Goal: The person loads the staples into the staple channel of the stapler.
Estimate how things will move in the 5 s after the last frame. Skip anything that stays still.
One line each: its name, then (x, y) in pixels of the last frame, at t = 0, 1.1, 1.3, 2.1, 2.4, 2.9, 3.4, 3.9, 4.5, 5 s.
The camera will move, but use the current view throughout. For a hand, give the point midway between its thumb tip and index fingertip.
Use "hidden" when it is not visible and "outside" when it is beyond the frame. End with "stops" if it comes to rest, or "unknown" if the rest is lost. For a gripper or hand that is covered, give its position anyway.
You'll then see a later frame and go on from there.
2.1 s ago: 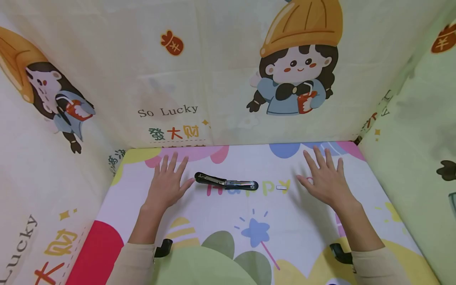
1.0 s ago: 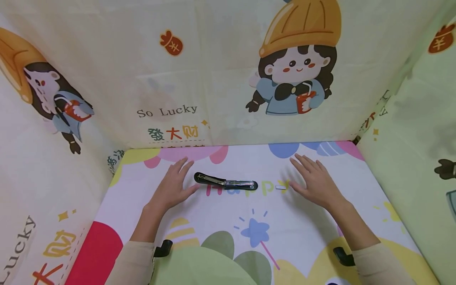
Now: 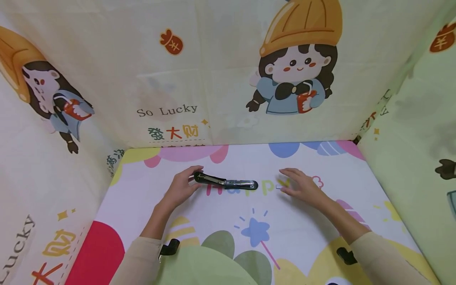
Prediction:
silver strip of staples: (280, 187) (280, 186) (280, 186) (278, 186) (272, 182) (261, 179) (248, 176) (237, 179) (234, 182) (235, 182)
right hand: (282, 182) (279, 188) (279, 189) (278, 187) (272, 184) (262, 181) (247, 177) (237, 182) (234, 184) (234, 186)

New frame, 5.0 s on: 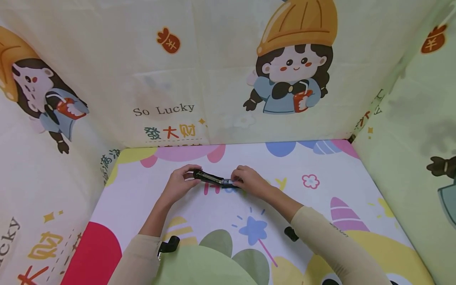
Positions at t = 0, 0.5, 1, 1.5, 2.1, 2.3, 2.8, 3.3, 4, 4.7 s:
left hand: (199, 176) (200, 176) (200, 176) (200, 176) (200, 175) (199, 175) (200, 175) (200, 175) (202, 174) (212, 171)
right hand: (232, 185) (232, 185) (232, 185) (230, 185) (236, 186) (239, 186) (242, 187) (246, 187) (251, 185) (252, 186)

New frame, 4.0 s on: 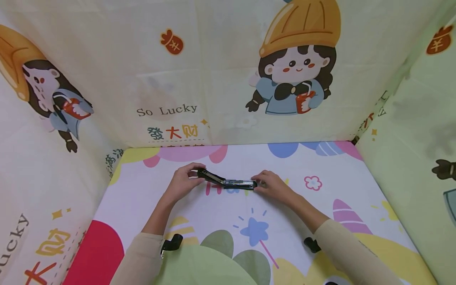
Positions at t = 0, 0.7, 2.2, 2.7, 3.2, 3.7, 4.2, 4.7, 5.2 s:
black stapler: (227, 183) (230, 182) (242, 181) stops
left hand: (204, 175) (213, 171) (245, 177) (249, 179) (250, 181) stops

